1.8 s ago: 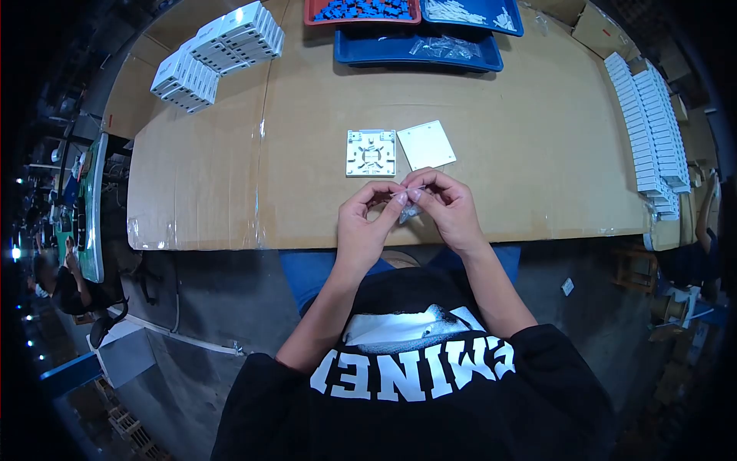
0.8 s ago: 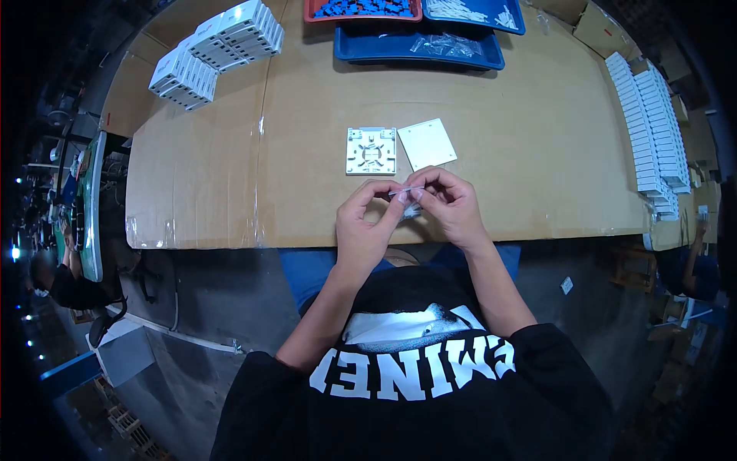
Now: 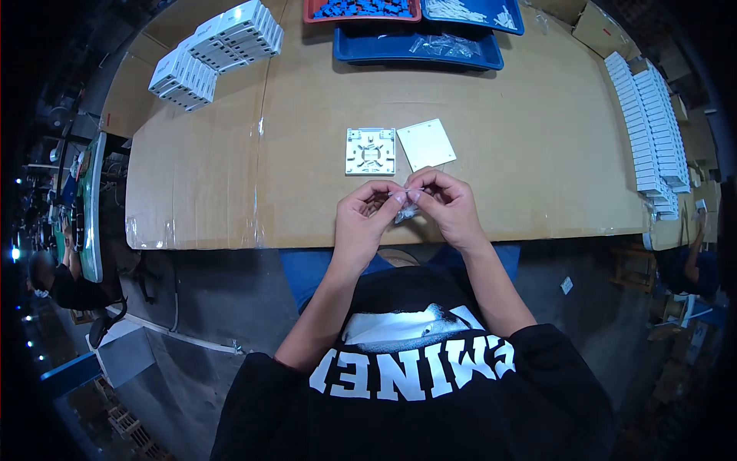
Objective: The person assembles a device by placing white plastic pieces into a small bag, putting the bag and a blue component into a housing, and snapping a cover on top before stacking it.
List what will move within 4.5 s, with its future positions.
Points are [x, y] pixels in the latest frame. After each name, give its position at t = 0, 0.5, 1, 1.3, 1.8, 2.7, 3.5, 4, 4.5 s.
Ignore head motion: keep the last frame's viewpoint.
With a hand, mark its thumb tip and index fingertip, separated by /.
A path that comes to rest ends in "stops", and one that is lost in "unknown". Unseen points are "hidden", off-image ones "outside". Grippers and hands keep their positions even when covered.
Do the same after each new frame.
small clear bag of white pieces: [407, 210] [407, 213] [408, 206] [411, 205] [405, 190] [409, 186] [403, 188] [404, 192] [407, 194]
left hand: [398, 196]/[399, 190] [404, 200]/[403, 196] [398, 195]/[398, 189] [395, 193]/[397, 190] [384, 187]/[403, 187] [393, 191]/[392, 184] [396, 193]/[396, 179] [389, 192]/[388, 180] [400, 199]/[396, 180]
right hand: [412, 194]/[409, 191] [410, 198]/[407, 194] [414, 190]/[410, 190] [423, 188]/[416, 187] [427, 182]/[416, 184] [413, 194]/[409, 179] stops

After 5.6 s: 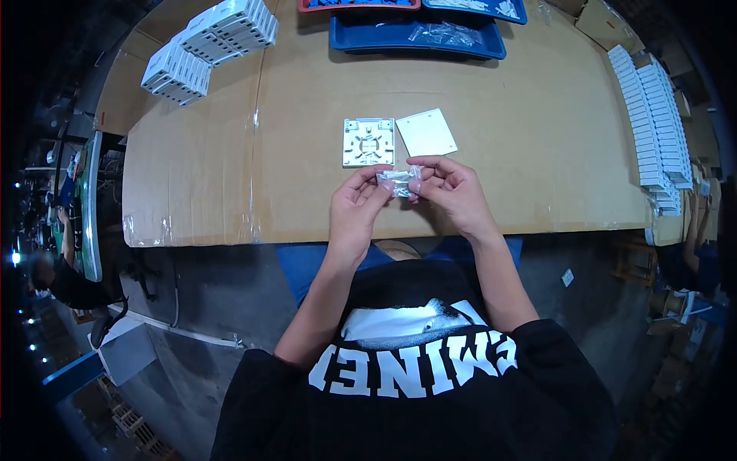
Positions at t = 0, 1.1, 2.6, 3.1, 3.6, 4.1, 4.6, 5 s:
small clear bag of white pieces: [398, 182] [389, 188] [371, 151] [374, 152] [377, 149] [374, 134] stops
left hand: [390, 188]/[387, 169] [379, 189]/[388, 187] [360, 173]/[359, 153] [361, 174]/[364, 157] [363, 174]/[368, 156] [362, 169]/[366, 143] [362, 165]/[348, 115] [360, 163]/[348, 116]
right hand: [416, 186]/[409, 162] [414, 195]/[402, 187] [391, 162]/[391, 157] [392, 161]/[391, 156] [397, 159]/[399, 154] [396, 131]/[402, 126] outside outside

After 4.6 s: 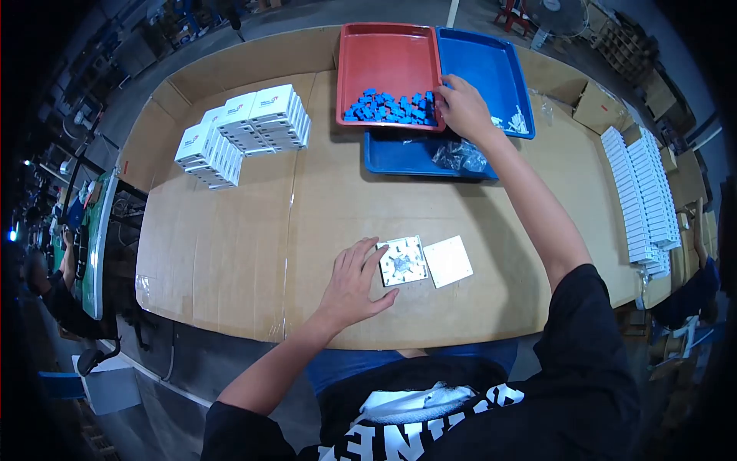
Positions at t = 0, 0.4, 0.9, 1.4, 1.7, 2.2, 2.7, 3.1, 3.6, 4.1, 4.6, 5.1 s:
small clear bag of white pieces: [402, 262] [402, 262] [402, 262] [402, 262] [402, 262] [402, 262] [402, 262] [402, 262] [402, 262] [402, 262] [389, 269] [391, 307]
white square housing base: [402, 260] [402, 260] [402, 260] [402, 260] [403, 261] [401, 261] [397, 263] [396, 263] [394, 263] [388, 259] [391, 266] [391, 307]
white square cover with logo: [448, 262] [448, 262] [448, 262] [448, 262] [448, 262] [448, 262] [448, 262] [448, 262] [448, 262] [442, 264] [449, 268] [469, 258]
small blue connector: hidden hidden [473, 106] [480, 166] [440, 239] [404, 244] [382, 251] [383, 249] [381, 248] [397, 244] [399, 252] [413, 321]
right hand: [440, 100]/[439, 93] [434, 97]/[434, 88] [477, 120]/[488, 118] [481, 180]/[490, 167] [446, 244]/[441, 231] [406, 257]/[405, 236] [392, 260]/[387, 248] [392, 259]/[389, 248] [385, 274]/[387, 251] [457, 275]/[444, 249] [461, 279]/[451, 264] [489, 248]/[487, 241]

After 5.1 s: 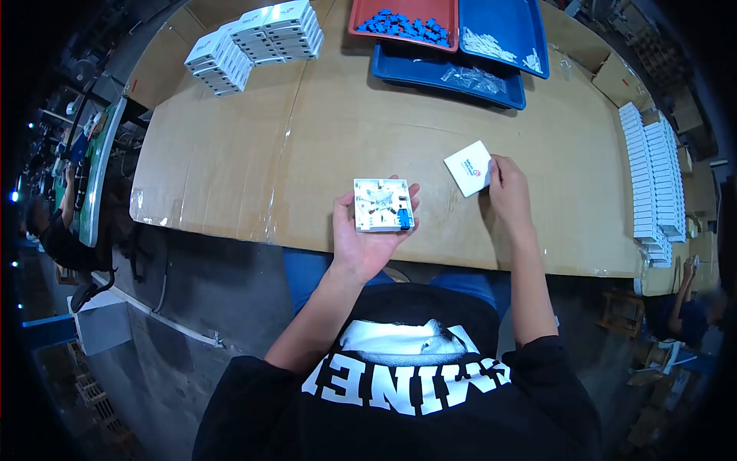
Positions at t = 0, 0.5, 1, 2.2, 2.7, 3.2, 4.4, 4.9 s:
small clear bag of white pieces: [381, 202] [388, 208] [407, 215] [420, 224] stops
white square housing base: [382, 205] [392, 213] [411, 220] [426, 227] stops
white square cover with logo: [470, 168] [469, 166] [541, 160] [433, 214] [427, 206] [432, 199] [423, 204] [418, 205]
small blue connector: [403, 218] [414, 226] [432, 232] [449, 244] [444, 244] stops
left hand: [354, 192]/[396, 177] [360, 190]/[405, 188] [383, 196]/[431, 199] [396, 200]/[441, 201] [402, 199]/[438, 204] [403, 198]/[440, 200] [400, 197]/[438, 196] [408, 192]/[437, 198]
right hand: [492, 164]/[490, 159] [460, 176]/[480, 150] [577, 162]/[532, 126] [435, 224]/[416, 200] [427, 208]/[410, 203] [435, 197]/[416, 194] [424, 208]/[412, 205] [423, 208]/[413, 207]

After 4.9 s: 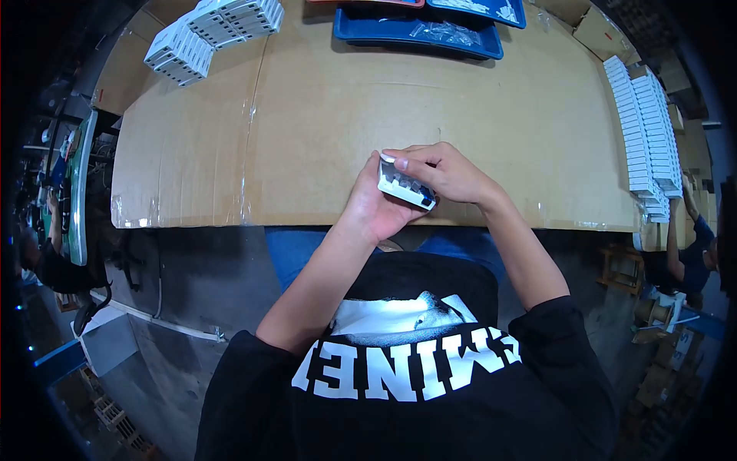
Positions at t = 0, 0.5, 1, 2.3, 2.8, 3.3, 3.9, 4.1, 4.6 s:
white square housing base: [404, 186] [391, 197] [411, 189] [407, 190] [407, 188] [396, 197] [406, 178] [418, 169] [428, 193]
white square cover with logo: [393, 160] [403, 189] [421, 152] [401, 162] [400, 162] [401, 188] [413, 179] [419, 176] [427, 201]
left hand: [383, 150]/[415, 154] [372, 161]/[409, 162] [382, 154]/[427, 158] [383, 150]/[419, 156] [382, 150]/[416, 156] [374, 157]/[409, 159] [363, 132]/[423, 142] [398, 164]/[422, 146] [428, 212]/[437, 173]
right hand: [399, 164]/[389, 165] [405, 213]/[393, 171] [437, 163]/[413, 136] [406, 166]/[390, 160] [404, 170]/[387, 160] [399, 212]/[391, 164] [439, 159]/[436, 117] [443, 168]/[442, 129] [454, 209]/[443, 179]

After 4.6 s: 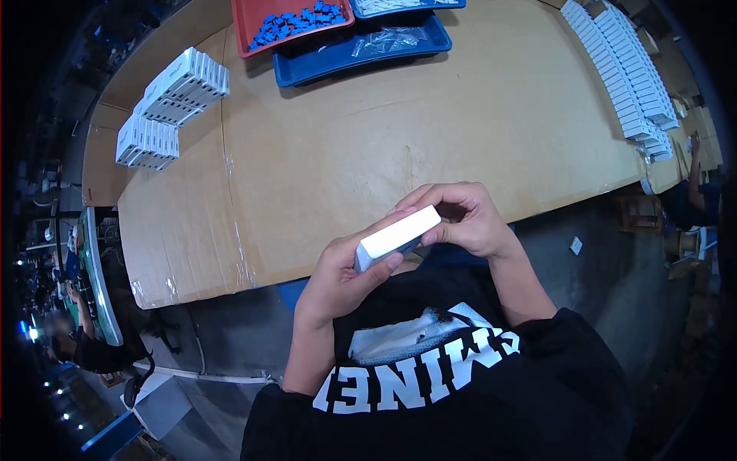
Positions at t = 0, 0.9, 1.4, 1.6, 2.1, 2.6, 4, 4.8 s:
white square housing base: [396, 237] [398, 218] [388, 230] [389, 233] [384, 214] [398, 216] [621, 156] [639, 140]
white square cover with logo: [397, 245] [396, 230] [391, 243] [391, 243] [387, 227] [400, 227] [621, 159] [639, 143]
left hand: [400, 258]/[402, 213] [383, 237]/[374, 202] [388, 255]/[376, 217] [387, 255]/[377, 219] [383, 242]/[370, 215] [389, 246]/[378, 213] [452, 208]/[451, 180] [454, 205]/[452, 183]
right hand: [425, 247]/[408, 218] [393, 230]/[393, 176] [408, 246]/[399, 215] [407, 247]/[399, 216] [404, 240]/[394, 203] [417, 237]/[414, 203] [619, 156]/[628, 151] [634, 134]/[644, 142]

